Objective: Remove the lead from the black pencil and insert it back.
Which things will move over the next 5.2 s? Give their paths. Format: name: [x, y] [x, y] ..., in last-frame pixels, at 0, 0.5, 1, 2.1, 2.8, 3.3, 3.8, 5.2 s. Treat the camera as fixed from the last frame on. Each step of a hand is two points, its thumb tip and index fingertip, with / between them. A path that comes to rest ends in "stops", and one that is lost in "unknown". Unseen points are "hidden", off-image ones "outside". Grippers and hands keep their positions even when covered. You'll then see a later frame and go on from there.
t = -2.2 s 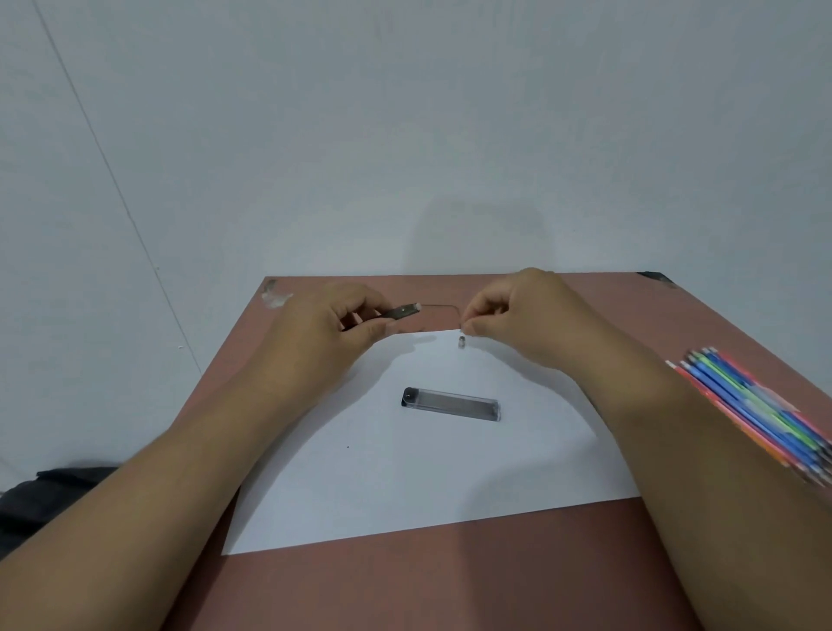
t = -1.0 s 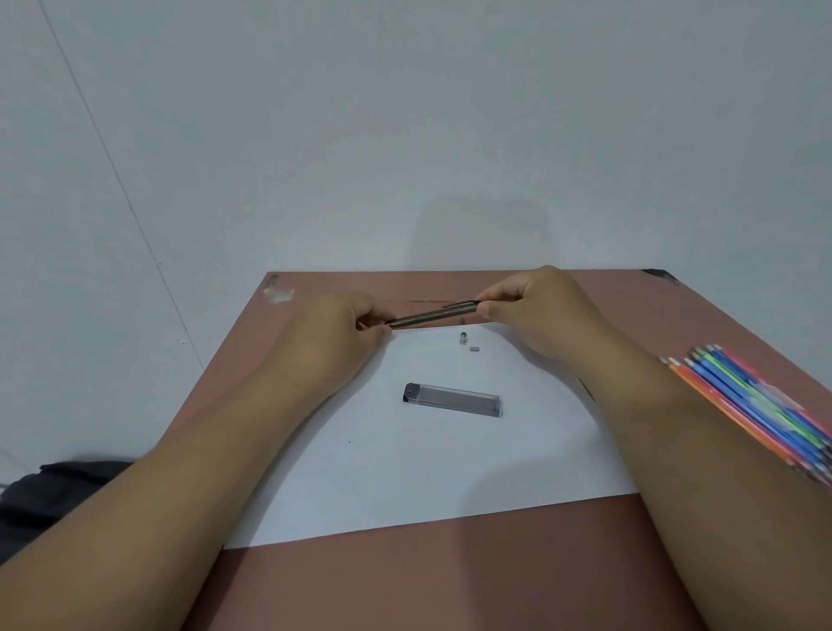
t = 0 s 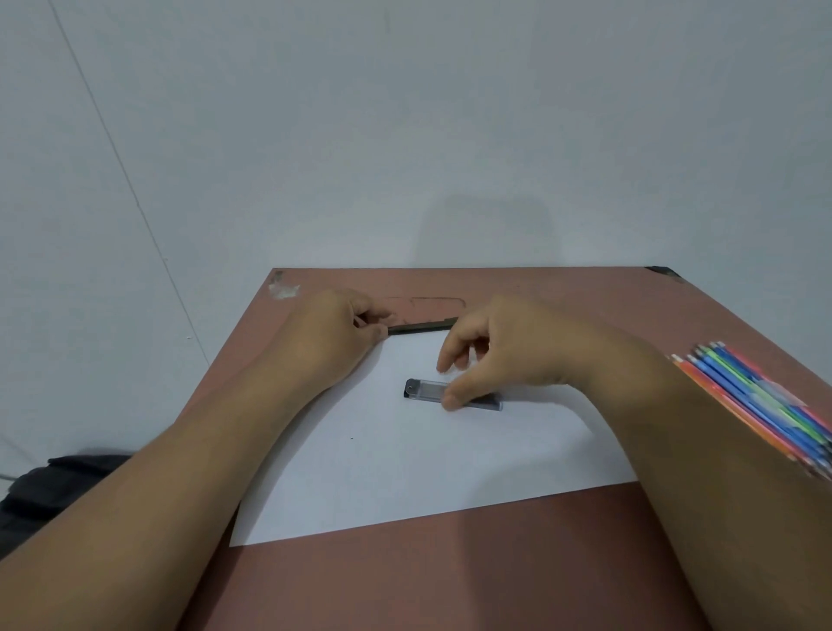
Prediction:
black mechanical pencil: [426, 327] [463, 321] stops
clear lead case with black lid: [451, 394] [447, 325] [432, 321] [492, 274] [471, 276] [466, 276] [467, 281] [461, 294]
left hand: [381, 322]/[392, 311] [393, 283]/[407, 284] [391, 279]/[406, 278] [361, 242]/[413, 278] [375, 245]/[443, 300] [378, 246]/[448, 307] [375, 244]/[449, 308] [371, 248]/[446, 308]
right hand: [440, 401]/[443, 372] [438, 330]/[447, 321] [423, 329]/[432, 312] [481, 276]/[490, 248] [492, 277]/[440, 248] [482, 279]/[427, 218] [480, 290]/[418, 234] [470, 300]/[416, 241]

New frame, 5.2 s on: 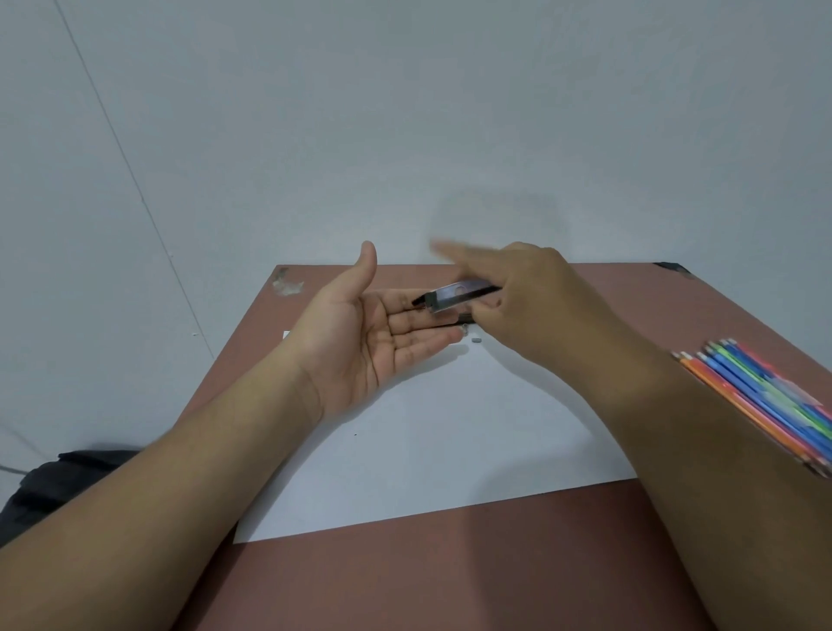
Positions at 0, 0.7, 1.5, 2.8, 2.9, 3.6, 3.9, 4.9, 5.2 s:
thin pencil lead: hidden hidden hidden [431, 298] [431, 298] [427, 287] [422, 284] [398, 261] [403, 266]
left hand: [375, 243]/[451, 304] [374, 242]/[449, 302] [414, 318]/[418, 324] [420, 300]/[421, 309] [419, 298]/[421, 306] [409, 279]/[410, 293] [394, 271]/[393, 285] [362, 256]/[363, 269] [363, 256]/[364, 269]
right hand: [475, 295]/[420, 236] [477, 293]/[429, 267] [482, 290]/[440, 268] [488, 293]/[446, 269] [489, 294]/[446, 271] [483, 301]/[446, 274] [483, 305]/[448, 276] [454, 295]/[462, 254] [451, 292]/[451, 215]

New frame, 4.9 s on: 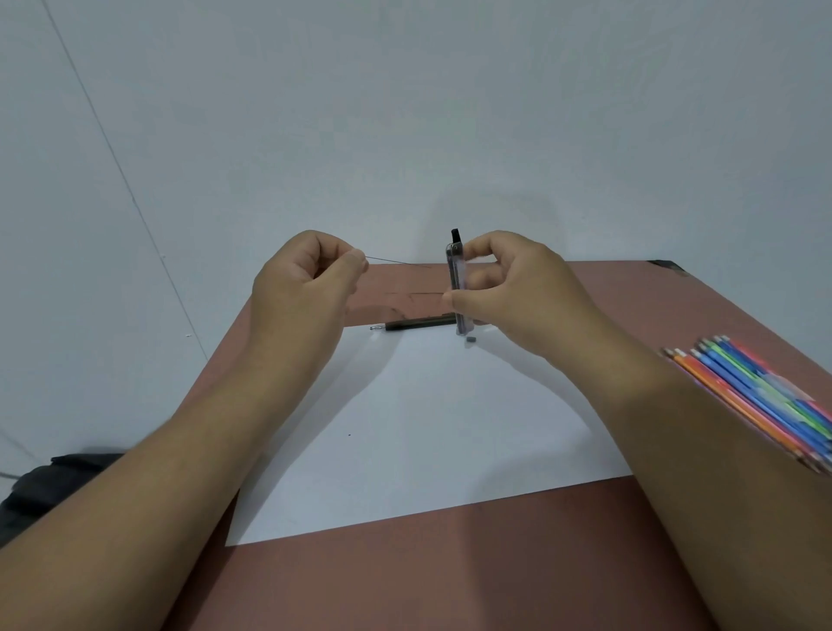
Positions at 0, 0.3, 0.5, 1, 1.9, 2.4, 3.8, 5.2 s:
black mechanical pencil: [424, 323] [424, 323] [424, 323] [424, 323] [424, 323] [424, 323] [398, 236] [406, 237]
clear lead case with black lid: [459, 288] [456, 283] [453, 288] [455, 293] [436, 393] stops
thin pencil lead: [390, 260] [396, 264] [395, 266] [394, 265] [420, 284] [454, 265] [433, 218] [438, 231]
left hand: [354, 255]/[356, 268] [356, 255]/[356, 269] [355, 256]/[356, 270] [355, 255]/[360, 267] [397, 271]/[395, 283] [421, 282]/[422, 281] [398, 251]/[401, 235] [400, 247]/[408, 232]
right hand: [447, 293]/[455, 253] [444, 290]/[443, 213] [444, 293]/[451, 199] [445, 297]/[434, 246] [442, 297]/[433, 286] [463, 275]/[461, 280] [464, 229]/[464, 215] [459, 234]/[459, 224]

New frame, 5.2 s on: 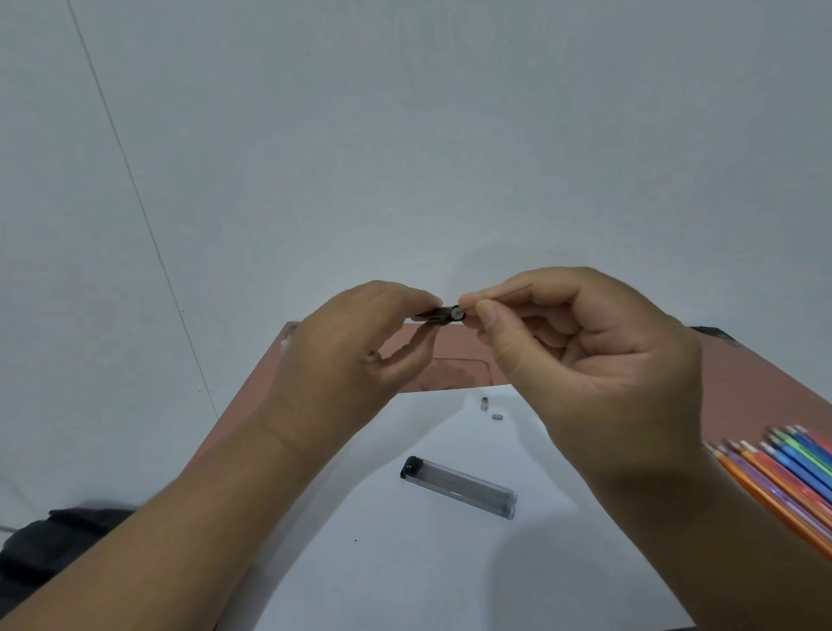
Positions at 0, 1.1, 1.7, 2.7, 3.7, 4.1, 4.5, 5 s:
black mechanical pencil: [429, 316] [435, 319] [408, 306] [425, 344] [432, 345] [426, 339] stops
tiny pencil eraser: [498, 418] [498, 418] [498, 418] [493, 316] [492, 321] [481, 319] stops
small metal pencil cap: [485, 403] [485, 403] [485, 403] [485, 403] [485, 403] [485, 403] [484, 396] [492, 315]
left hand: [422, 320]/[431, 305] [430, 332]/[435, 314] [407, 319]/[411, 307] [429, 349]/[434, 338] [433, 348]/[440, 337] [429, 344]/[436, 334] stops
right hand: [490, 317]/[491, 307] [487, 320]/[478, 283] [516, 395]/[505, 402] [502, 322]/[498, 308] [489, 350]/[489, 300] [486, 415]/[475, 389] [485, 395]/[478, 395] [500, 321]/[497, 301]

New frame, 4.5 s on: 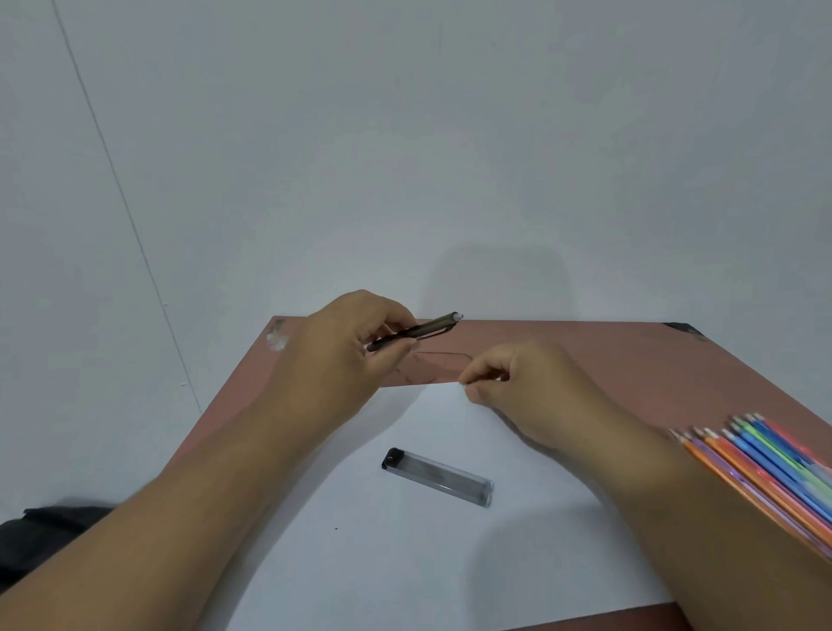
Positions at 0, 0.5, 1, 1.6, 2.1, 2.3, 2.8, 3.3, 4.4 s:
black mechanical pencil: [407, 334] [409, 334] [414, 334] [433, 332] [567, 333] [581, 330] [594, 328] stops
small metal pencil cap: [467, 388] [475, 309] [475, 314] [482, 307] [617, 269] [655, 276] [674, 286] [675, 293] [685, 289]
left hand: [409, 339]/[418, 330] [410, 340]/[419, 329] [411, 339]/[420, 329] [433, 342]/[436, 327] [414, 275]/[481, 364] [445, 290]/[513, 388] [444, 287]/[530, 382] [445, 294]/[532, 377] [437, 293]/[534, 373]
right hand: [468, 387]/[461, 387] [482, 315]/[479, 296] [475, 320]/[475, 300] [481, 304]/[469, 300] [605, 264]/[595, 276] [639, 266]/[627, 299] [651, 279]/[649, 307] [657, 281]/[652, 309] [670, 276]/[660, 306]

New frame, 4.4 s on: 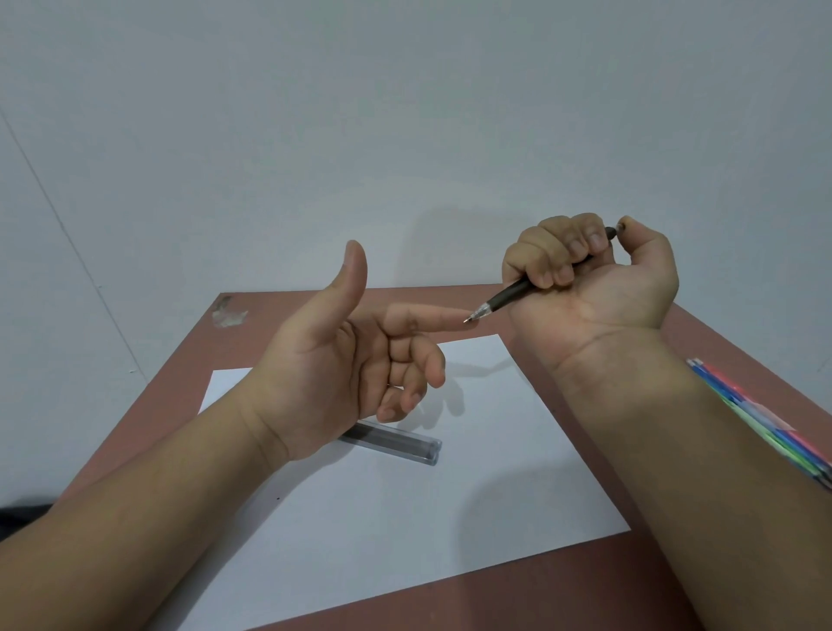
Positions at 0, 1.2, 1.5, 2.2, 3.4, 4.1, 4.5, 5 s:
black mechanical pencil: [539, 277] [548, 274] [547, 275] [544, 275] [534, 279] [508, 270] [451, 281] [593, 295]
small metal pencil cap: [614, 232] [630, 226] [626, 226] [623, 227] [611, 227] [514, 210] [466, 202] [568, 266]
left hand: [363, 248]/[472, 329] [357, 246]/[469, 330] [356, 246]/[470, 329] [425, 344]/[465, 329] [447, 339]/[459, 336] [435, 324]/[442, 329] [427, 362]/[427, 363] [534, 374]/[540, 362]
right hand: [607, 223]/[594, 253] [612, 224]/[603, 250] [615, 222]/[601, 250] [607, 224]/[598, 252] [594, 226]/[588, 253] [562, 201]/[541, 235] [432, 258]/[435, 245] [589, 298]/[589, 319]

